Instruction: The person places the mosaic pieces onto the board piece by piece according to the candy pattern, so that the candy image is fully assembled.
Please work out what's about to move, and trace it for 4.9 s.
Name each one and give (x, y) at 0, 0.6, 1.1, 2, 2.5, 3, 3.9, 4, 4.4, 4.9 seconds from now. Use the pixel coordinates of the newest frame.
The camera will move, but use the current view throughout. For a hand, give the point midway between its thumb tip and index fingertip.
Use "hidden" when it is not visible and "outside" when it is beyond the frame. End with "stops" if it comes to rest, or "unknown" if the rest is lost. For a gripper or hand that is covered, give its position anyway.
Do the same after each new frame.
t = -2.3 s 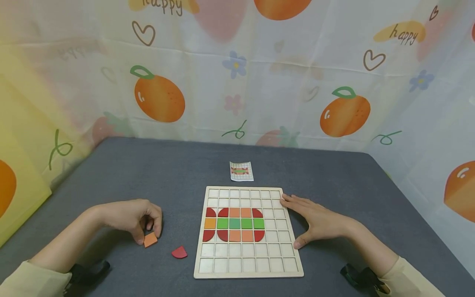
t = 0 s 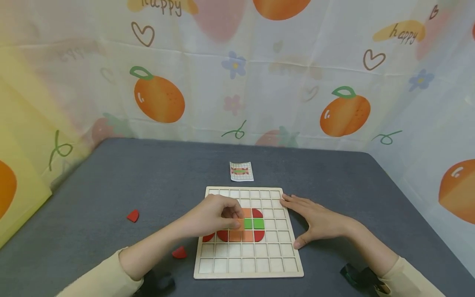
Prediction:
orange square tile: (241, 224) (275, 217) (272, 224) stops
left hand: (237, 223) (271, 216) (267, 220) (268, 222) (262, 207) (220, 199) (135, 214) stops

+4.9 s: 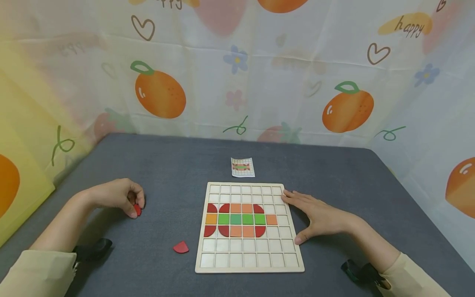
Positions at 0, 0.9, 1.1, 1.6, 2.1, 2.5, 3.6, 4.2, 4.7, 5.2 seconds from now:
red quarter-circle tile: (137, 210) (166, 194) (176, 192) (206, 200) (241, 203) (263, 202) (271, 209) stops
left hand: (135, 212) (165, 197) (175, 195) (204, 202) (240, 204) (260, 198) (268, 206) (267, 207) (263, 199) (230, 207)

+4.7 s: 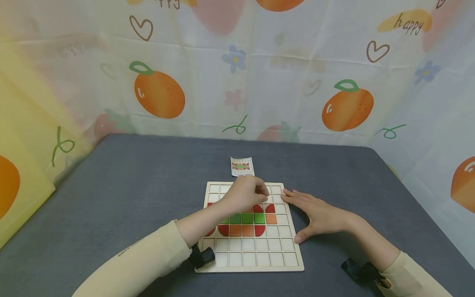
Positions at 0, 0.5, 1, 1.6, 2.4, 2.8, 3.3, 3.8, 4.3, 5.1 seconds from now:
red quarter-circle tile: (181, 247) (181, 247) (181, 247) (181, 247) (184, 244) (195, 235) (222, 218) (252, 221) (268, 224) (277, 228)
left hand: (262, 199) (229, 206) (183, 243) (177, 247) (180, 244) (190, 234) (219, 219) (251, 221) (265, 221) (270, 223)

